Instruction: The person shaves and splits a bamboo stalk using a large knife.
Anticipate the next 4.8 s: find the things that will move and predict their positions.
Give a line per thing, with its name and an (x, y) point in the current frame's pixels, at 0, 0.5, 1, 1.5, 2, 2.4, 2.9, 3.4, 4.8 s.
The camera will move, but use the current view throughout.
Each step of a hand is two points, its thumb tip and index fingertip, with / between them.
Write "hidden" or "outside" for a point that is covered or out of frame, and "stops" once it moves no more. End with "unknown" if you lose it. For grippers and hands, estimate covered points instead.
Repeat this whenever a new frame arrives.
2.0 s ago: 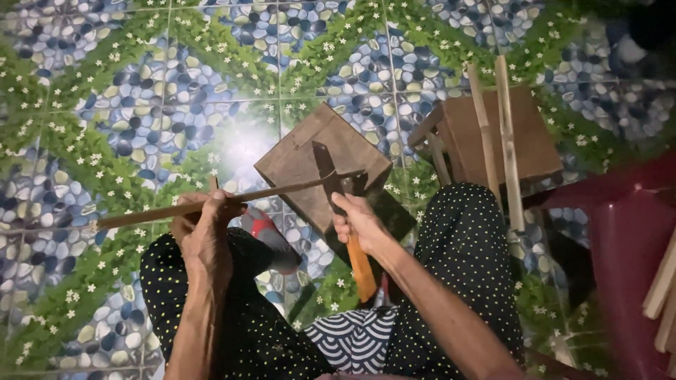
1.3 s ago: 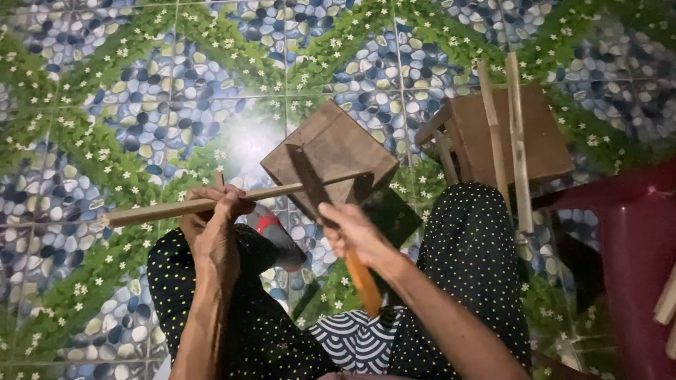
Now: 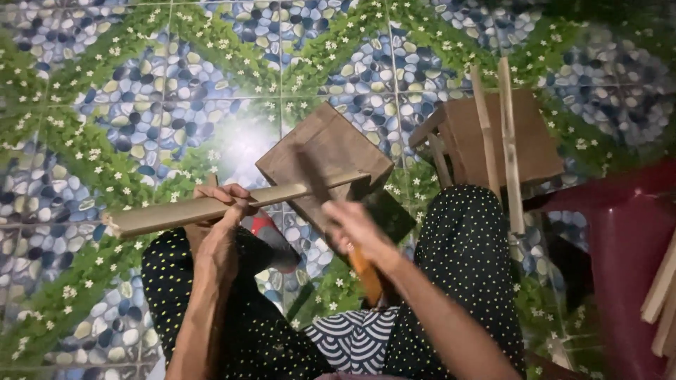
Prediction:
large knife with orange handle: (338, 223) (427, 160) (561, 220) (385, 208) (377, 213) (366, 206) (368, 203) (366, 220) (374, 204)
wide split bamboo strip: (243, 202) (264, 180) (436, 183) (382, 289) (304, 249) (289, 223) (278, 201) (251, 198) (252, 185)
left hand: (249, 200)/(228, 199) (197, 190)/(204, 191) (252, 170)/(264, 176) (329, 184)/(322, 181) (312, 230)/(342, 205) (351, 225)/(342, 225) (315, 202)/(316, 209) (281, 188)/(283, 187) (275, 185)/(265, 176)
right hand: (322, 203)/(323, 212) (431, 145)/(430, 133) (594, 178)/(572, 121) (367, 211)/(360, 203) (358, 203)/(350, 200) (344, 199)/(337, 199) (362, 188)/(343, 185) (360, 199)/(353, 193) (371, 185)/(369, 185)

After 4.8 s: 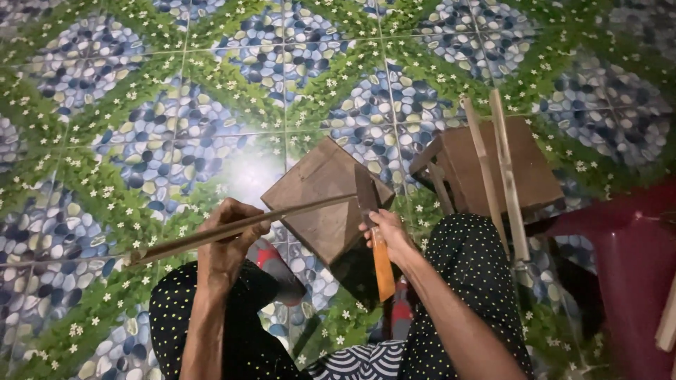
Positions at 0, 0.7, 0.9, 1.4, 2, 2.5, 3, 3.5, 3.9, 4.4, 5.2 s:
large knife with orange handle: (375, 231) (357, 236) (340, 244) (354, 242) (328, 248) (352, 230) (347, 236) (326, 242) (328, 243) (319, 248) (366, 231)
left hand: (273, 221)/(263, 213) (273, 223)/(269, 215) (274, 222)/(270, 216) (279, 226)/(272, 220) (275, 223)/(265, 215) (234, 211)/(228, 209) (217, 210)/(210, 216) (215, 209)/(212, 217) (218, 209)/(218, 213) (220, 211)/(211, 205) (228, 224)/(205, 209)
right hand: (371, 212)/(369, 212) (351, 213)/(352, 221) (328, 219)/(333, 226) (344, 215)/(347, 224) (315, 222)/(320, 233) (343, 207)/(351, 204) (335, 214)/(335, 217) (312, 220)/(316, 219) (311, 221)/(312, 227) (302, 229)/(310, 224) (361, 210)/(355, 217)

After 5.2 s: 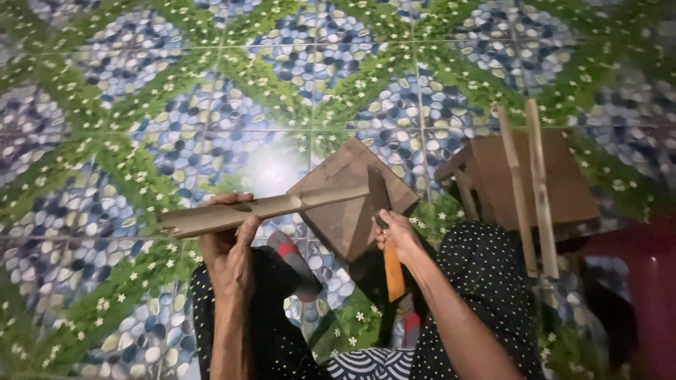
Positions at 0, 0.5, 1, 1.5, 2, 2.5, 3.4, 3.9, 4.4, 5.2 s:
large knife with orange handle: (386, 231) (389, 231) (378, 234) (370, 243) (369, 240) (379, 226) (389, 227) (400, 227) (395, 232) (386, 235)
wide split bamboo strip: (270, 207) (270, 210) (268, 208) (272, 211) (273, 206) (277, 206) (284, 207) (277, 206) (270, 204) (265, 208)
right hand: (382, 210)/(375, 217) (386, 211)/(378, 218) (374, 210)/(372, 218) (361, 217)/(364, 223) (364, 215)/(364, 223) (369, 227)/(371, 209) (387, 235)/(389, 219) (395, 217)/(404, 208) (389, 210)/(393, 213) (382, 216)/(379, 226)

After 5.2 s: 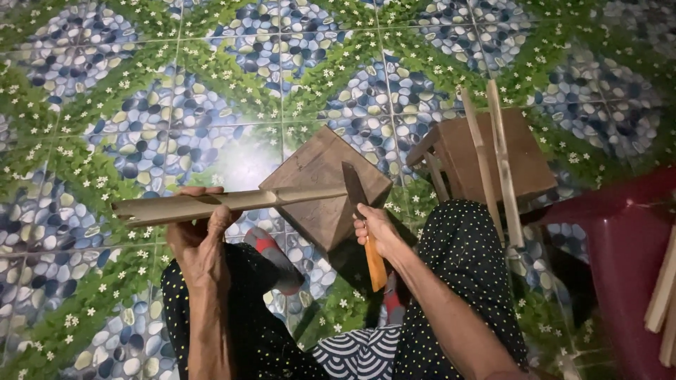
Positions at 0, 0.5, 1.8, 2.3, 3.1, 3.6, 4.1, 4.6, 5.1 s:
large knife with orange handle: (364, 224) (368, 224) (327, 238) (339, 233) (324, 236) (368, 217) (374, 218) (367, 220) (321, 234)
wide split bamboo strip: (239, 202) (244, 203) (256, 198) (256, 201) (243, 201) (249, 198) (242, 202) (240, 203) (249, 197)
left hand: (230, 200)/(205, 190) (233, 203)/(210, 193) (240, 201)/(218, 189) (242, 203)/(217, 192) (219, 198)/(197, 203) (223, 201)/(218, 191) (225, 195)/(212, 202) (228, 194)/(206, 219) (237, 194)/(220, 210)
right hand: (359, 205)/(356, 215) (363, 204)/(359, 215) (319, 218)/(316, 231) (331, 210)/(330, 218) (316, 216)/(315, 230) (361, 196)/(358, 207) (367, 200)/(362, 208) (361, 200)/(357, 211) (310, 216)/(312, 231)

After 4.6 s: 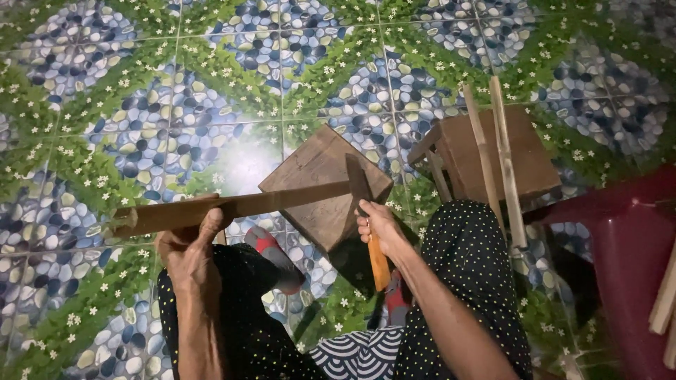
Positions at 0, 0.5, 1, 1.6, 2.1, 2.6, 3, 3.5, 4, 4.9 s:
large knife with orange handle: (368, 221) (322, 236) (381, 217) (340, 234) (370, 224) (366, 225) (343, 231) (370, 224) (368, 225) (317, 236)
left hand: (227, 197)/(205, 221) (236, 196)/(219, 213) (235, 202)/(217, 201) (249, 194)/(221, 216) (243, 198)/(216, 218) (233, 200)/(222, 212) (240, 200)/(228, 218) (212, 195)/(195, 193) (222, 198)/(198, 189) (220, 199)/(194, 201)
right hand: (362, 201)/(358, 211) (310, 217)/(313, 232) (373, 194)/(369, 205) (329, 213)/(331, 222) (359, 204)/(358, 216) (357, 207)/(355, 218) (333, 212)/(333, 218) (367, 205)/(371, 202) (366, 208)/(370, 208) (308, 216)/(312, 216)

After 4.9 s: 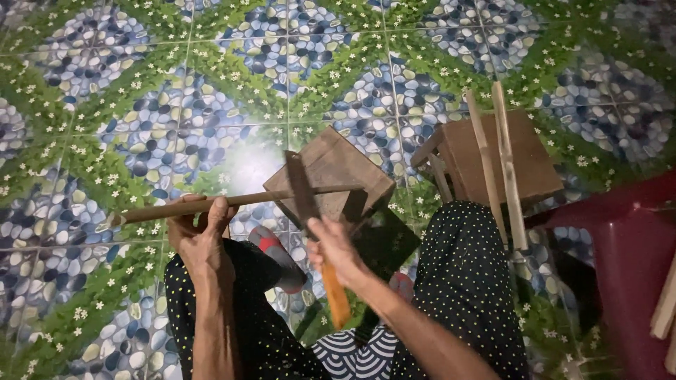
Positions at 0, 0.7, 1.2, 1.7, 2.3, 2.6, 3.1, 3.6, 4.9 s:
large knife with orange handle: (318, 236) (313, 245) (339, 237) (340, 237) (350, 213) (414, 165) (305, 214) (375, 160) (359, 233)
wide split bamboo strip: (239, 201) (241, 200) (234, 203) (237, 203) (271, 201) (373, 165) (310, 184) (234, 184) (237, 208)
left hand: (224, 198)/(199, 199) (225, 194)/(201, 198) (221, 195)/(199, 199) (226, 199)/(204, 193) (239, 201)/(234, 185) (206, 199)/(187, 193) (317, 212)/(302, 182) (286, 185)/(279, 186) (245, 198)/(226, 208)
right hand: (310, 216)/(313, 217) (304, 227)/(304, 232) (333, 215)/(334, 221) (331, 217)/(335, 224) (345, 198)/(338, 196) (419, 151)/(415, 154) (300, 219)/(306, 210) (369, 168)/(364, 154) (349, 208)/(349, 217)

